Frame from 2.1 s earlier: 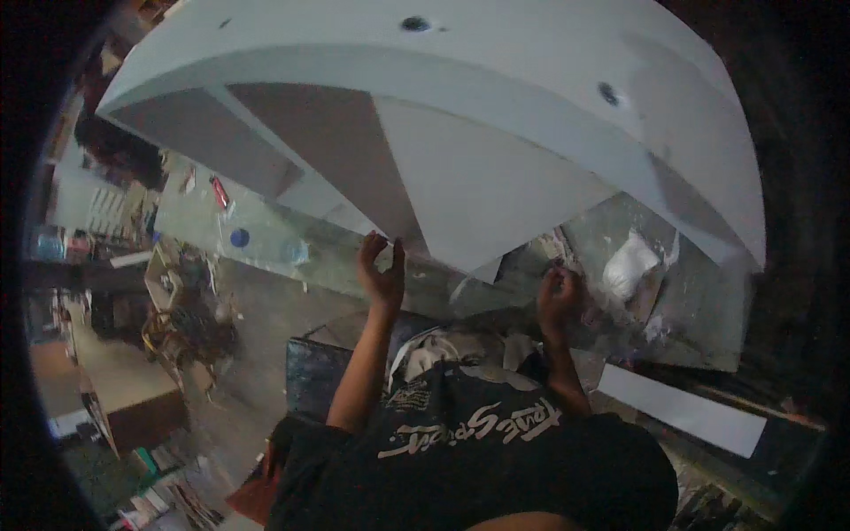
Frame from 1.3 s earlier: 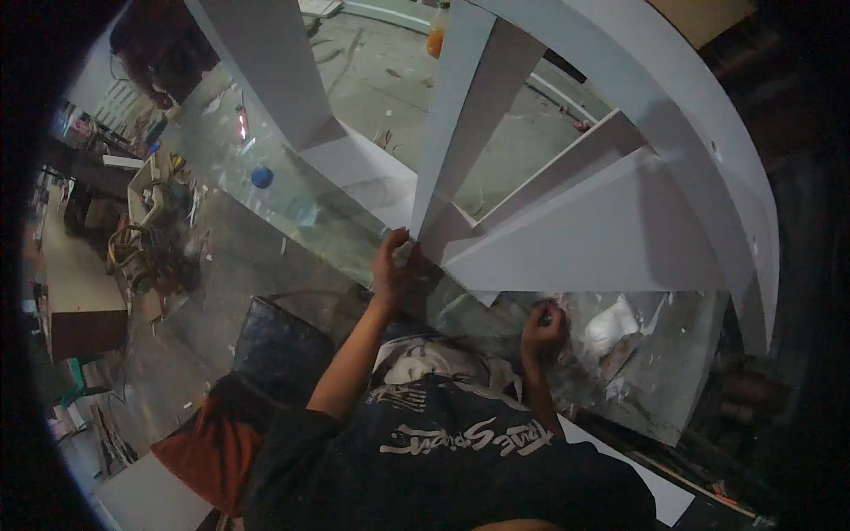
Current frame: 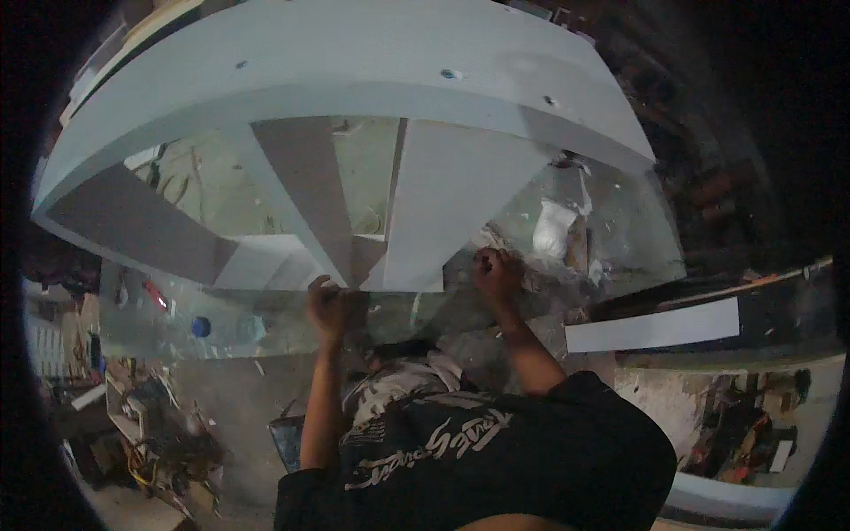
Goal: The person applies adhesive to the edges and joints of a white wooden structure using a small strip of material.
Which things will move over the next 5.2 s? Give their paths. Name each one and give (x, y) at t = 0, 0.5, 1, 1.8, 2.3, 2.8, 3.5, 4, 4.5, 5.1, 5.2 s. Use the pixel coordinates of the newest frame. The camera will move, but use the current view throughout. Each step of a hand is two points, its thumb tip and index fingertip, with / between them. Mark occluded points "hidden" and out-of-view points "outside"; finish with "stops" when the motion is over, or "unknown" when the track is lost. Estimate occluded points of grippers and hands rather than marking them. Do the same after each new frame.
left hand: (342, 292)/(328, 279) (348, 294)/(337, 281) (382, 297)/(368, 284) (386, 300)/(362, 284) (382, 299)/(361, 286) (387, 300)/(372, 288) (370, 306)/(355, 294) (352, 303)/(357, 299) stops
right hand: (482, 259)/(485, 256) (483, 260)/(487, 255) (515, 269)/(519, 269) (500, 276)/(503, 273) (501, 272)/(507, 270) (509, 271)/(511, 269) (387, 312)/(390, 310) (375, 302)/(381, 299) stops

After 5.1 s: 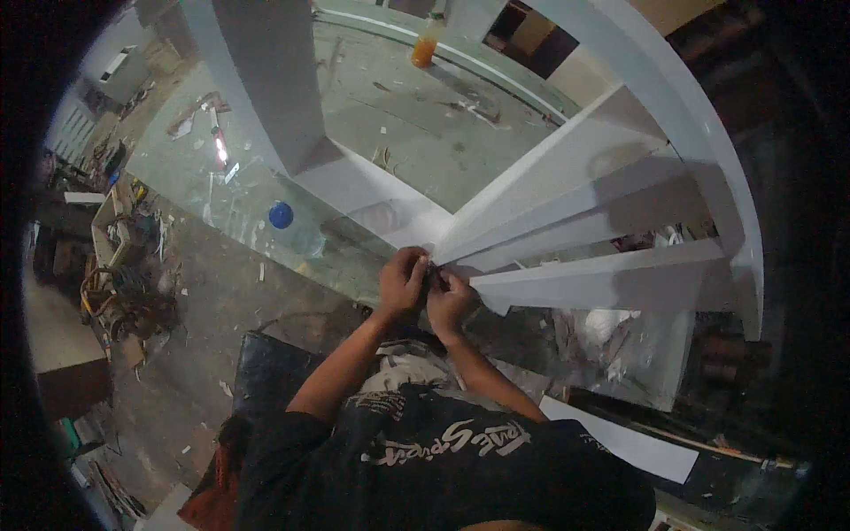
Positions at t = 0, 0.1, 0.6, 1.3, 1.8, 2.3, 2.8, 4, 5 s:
small reddish sandpaper scrap: (434, 271) (440, 270) (441, 270) (436, 272) (437, 272) (447, 260) (438, 276) (484, 314) hidden
left hand: (424, 258)/(423, 253) (428, 259)/(425, 253) (429, 259)/(425, 256) (428, 259)/(424, 254) (429, 257)/(426, 252) (418, 257)/(424, 255) (416, 270)/(421, 259) (233, 256)/(223, 252) (216, 108)/(206, 108)
right hand: (434, 273)/(438, 274) (440, 270)/(443, 269) (442, 269)/(443, 270) (436, 271)/(439, 271) (435, 270)/(441, 270) (449, 265)/(452, 263) (435, 288)/(439, 285) (488, 314)/(496, 309) (490, 369)/(499, 369)

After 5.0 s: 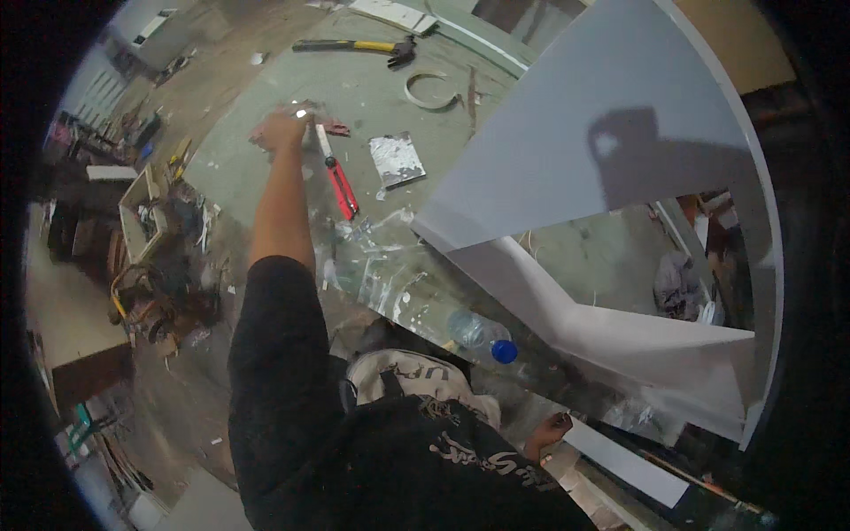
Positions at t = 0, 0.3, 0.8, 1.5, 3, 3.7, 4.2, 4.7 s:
small metal cutter blade: hidden hidden hidden (292, 118) (552, 412) (557, 360) (559, 338) (558, 337)
left hand: (310, 118)/(293, 113) (290, 117)/(273, 111) (302, 110)/(298, 103) (280, 113)/(278, 113) (524, 406)/(552, 406) (521, 365)/(545, 343) (526, 364)/(549, 338) (523, 356)/(538, 324)
right hand: (562, 414)/(567, 414) (545, 426)/(552, 424) (533, 429)/(541, 427) (534, 432)/(536, 431) (548, 431)/(564, 417) (549, 380)/(554, 376) (547, 354)/(549, 351) (542, 349)/(544, 351)

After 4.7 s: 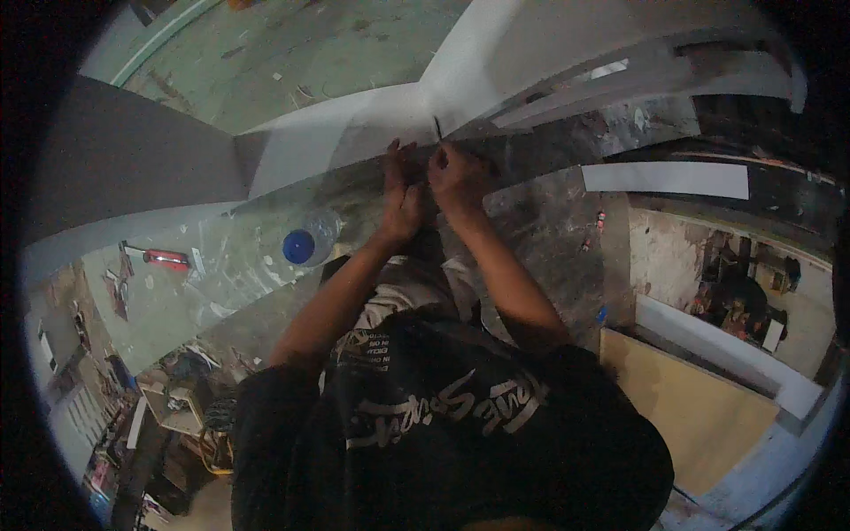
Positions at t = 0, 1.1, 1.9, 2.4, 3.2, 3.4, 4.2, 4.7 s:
small metal cutter blade: (437, 130) (448, 132) (438, 132) (435, 132) (474, 193) (471, 177) (437, 132) (434, 130)
left hand: (419, 184)/(400, 142) (435, 189)/(418, 143) (421, 186)/(400, 143) (421, 187)/(399, 143) (437, 189)/(422, 144) (437, 187)/(423, 144) (424, 190)/(401, 145) (423, 188)/(400, 143)
right hand: (434, 156)/(439, 156) (443, 162)/(451, 159) (436, 158)/(440, 159) (432, 155)/(438, 155) (470, 214)/(477, 211) (470, 202)/(476, 200) (433, 157)/(439, 157) (429, 153)/(434, 156)

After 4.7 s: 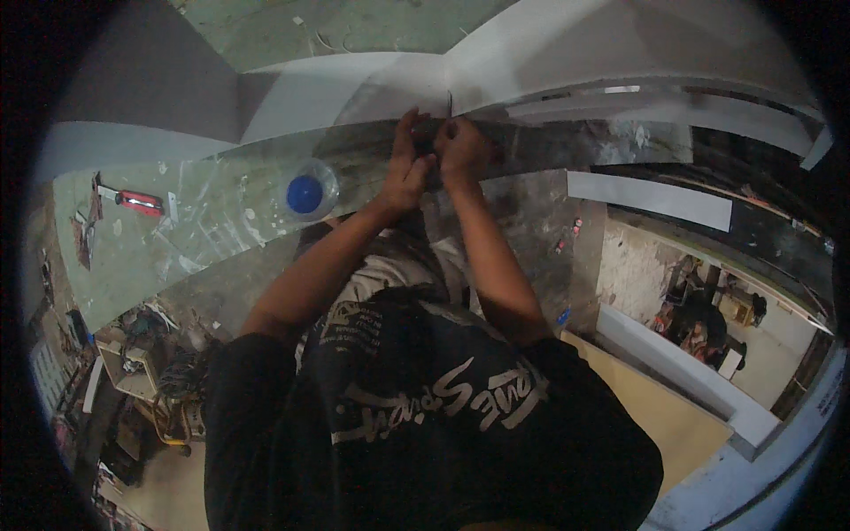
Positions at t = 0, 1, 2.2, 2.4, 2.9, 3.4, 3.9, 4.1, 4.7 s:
small metal cutter blade: (450, 106) (550, 139) (462, 116) (463, 122) (481, 142) (490, 153) (503, 151) (497, 150) (475, 148)
left hand: (431, 161)/(416, 111) (438, 156)/(435, 112) (413, 118)/(400, 110) (400, 117)/(392, 114) (401, 128)/(373, 112) (435, 151)/(408, 113) (452, 134)/(433, 110) (452, 132)/(431, 110) (434, 136)/(422, 117)
right hand: (441, 128)/(445, 132) (529, 175)/(541, 176) (468, 142)/(475, 136) (471, 149)/(478, 142) (480, 158)/(485, 150) (479, 163)/(484, 156) (498, 168)/(502, 160) (496, 167)/(500, 157) (479, 164)/(482, 155)

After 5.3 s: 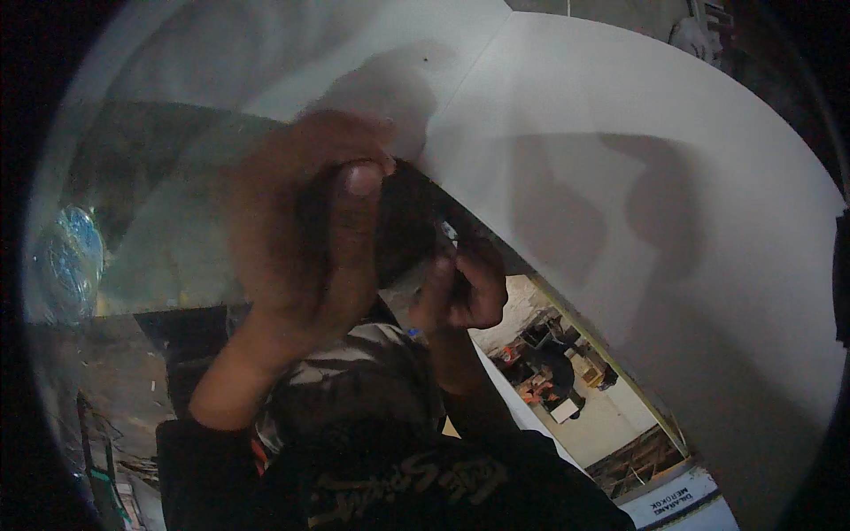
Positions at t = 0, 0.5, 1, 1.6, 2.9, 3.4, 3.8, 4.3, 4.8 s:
small metal cutter blade: (446, 236) (438, 244) (428, 253) (497, 229) (479, 206) (466, 187) (486, 199) (481, 188) (458, 178)
left hand: (381, 177)/(376, 138) (442, 228)/(474, 186) (397, 222)/(379, 134) (500, 263)/(593, 124) (471, 190)/(540, 110) (451, 167)/(518, 85) (481, 183)/(550, 94) (488, 165)/(554, 85) (455, 174)/(509, 101)
right hand: (438, 259)/(453, 250) (449, 262)/(466, 245) (445, 271)/(456, 255) (470, 282)/(482, 294) (435, 256)/(443, 295) (425, 242)/(431, 281) (444, 252)/(451, 290) (439, 243)/(444, 278) (422, 234)/(430, 257)

